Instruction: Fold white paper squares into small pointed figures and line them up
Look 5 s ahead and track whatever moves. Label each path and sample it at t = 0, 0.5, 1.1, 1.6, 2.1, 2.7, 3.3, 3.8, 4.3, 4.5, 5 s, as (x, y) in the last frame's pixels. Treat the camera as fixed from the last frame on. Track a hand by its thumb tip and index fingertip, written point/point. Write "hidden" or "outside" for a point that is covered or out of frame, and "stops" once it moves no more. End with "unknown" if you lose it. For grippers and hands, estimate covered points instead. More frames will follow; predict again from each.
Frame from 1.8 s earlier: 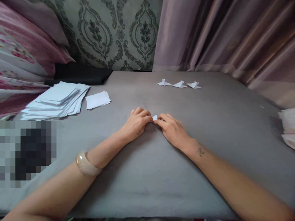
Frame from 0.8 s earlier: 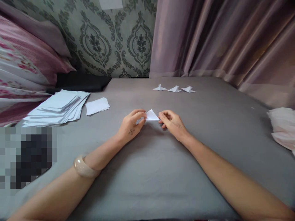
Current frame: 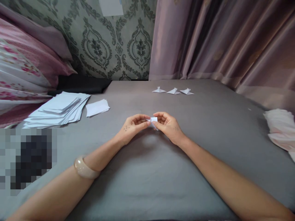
creased white origami paper: (153, 122) (153, 121) (148, 120) (152, 123) (147, 127) (143, 120) (145, 121) (141, 121) stops
left hand: (151, 122)/(151, 119) (149, 120)/(150, 118) (145, 115)/(147, 116) (148, 118)/(150, 119) (149, 124)/(152, 122) (144, 116)/(146, 119) (145, 119)/(145, 117) (141, 118)/(138, 116) (148, 133)/(146, 125) (142, 131)/(144, 127) (144, 128)/(143, 131)
right hand: (152, 122)/(154, 116) (154, 120)/(153, 115) (153, 121)/(149, 119) (154, 120)/(153, 121) (156, 121)/(154, 116) (157, 122)/(154, 123) (158, 122)/(151, 120) (153, 129)/(147, 129) stops

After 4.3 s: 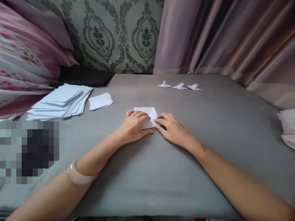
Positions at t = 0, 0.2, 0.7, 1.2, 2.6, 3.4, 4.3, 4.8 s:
left hand: (153, 130)/(151, 121) (147, 128)/(149, 123) (149, 124)/(148, 127) (149, 121)/(147, 123) (149, 120)/(147, 123) (149, 120)/(147, 121) (143, 121)/(147, 122) (148, 118)/(144, 106)
right hand: (157, 127)/(153, 124) (157, 125)/(154, 125) (157, 127)/(154, 125) (159, 123)/(158, 125) (161, 122)/(162, 124) (156, 123)/(151, 123) (157, 125)/(149, 123) (157, 127)/(149, 124)

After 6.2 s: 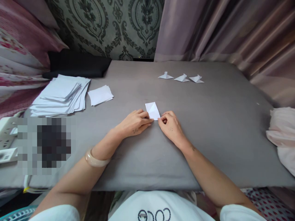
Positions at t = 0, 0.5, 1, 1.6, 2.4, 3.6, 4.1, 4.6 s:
left hand: (150, 124)/(154, 122) (153, 126)/(159, 121) (155, 124)/(156, 120) (148, 118)/(152, 118) (154, 115)/(150, 115) stops
right hand: (160, 119)/(161, 123) (165, 115)/(164, 116) (161, 114)/(160, 114) (161, 117)/(155, 116) (162, 117)/(161, 119) (166, 119)/(165, 120) (166, 119)/(166, 120) (170, 118)/(169, 115)

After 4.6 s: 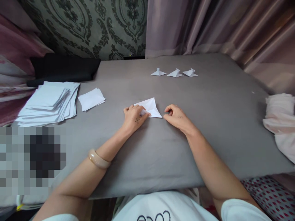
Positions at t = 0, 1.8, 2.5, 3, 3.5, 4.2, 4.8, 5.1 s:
right hand: (165, 116)/(165, 113) (160, 120)/(151, 119) (160, 121)/(150, 119) (159, 117)/(157, 121) (161, 116)/(162, 121) (167, 110)/(166, 111) (157, 115)/(158, 112) (158, 116)/(157, 116)

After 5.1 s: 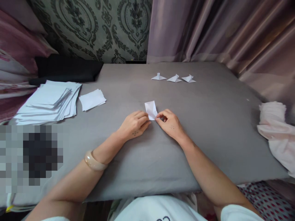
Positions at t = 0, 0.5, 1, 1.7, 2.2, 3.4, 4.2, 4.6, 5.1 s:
left hand: (149, 122)/(149, 120) (143, 119)/(145, 123) (150, 119)/(147, 120) (152, 118)/(147, 119) (151, 118)/(147, 119) (146, 115)/(148, 106) (149, 123)/(152, 122) (150, 125)/(155, 124) (156, 129)/(159, 123)
right hand: (157, 118)/(157, 118) (158, 119)/(155, 123) (158, 120)/(158, 122) (158, 119)/(160, 121) (161, 117)/(159, 115) (157, 122)/(151, 122) (158, 119)/(159, 123) (161, 119)/(161, 122) (164, 114)/(163, 116)

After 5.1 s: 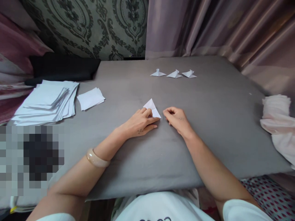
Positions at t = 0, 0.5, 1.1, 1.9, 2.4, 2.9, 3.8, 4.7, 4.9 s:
left hand: (157, 126)/(160, 120) (149, 116)/(150, 116) (147, 116)/(149, 117) (152, 115)/(150, 117) (153, 116)/(151, 117) (141, 115)/(148, 104) (150, 117)/(152, 116) (154, 124)/(157, 119) (155, 124)/(159, 119)
right hand: (165, 112)/(163, 114) (157, 116)/(158, 114) (160, 114)/(156, 115) (162, 119)/(160, 114) (161, 118)/(154, 118) (160, 120)/(151, 120) (157, 116)/(154, 117) (164, 118)/(161, 119) (166, 115)/(163, 114)

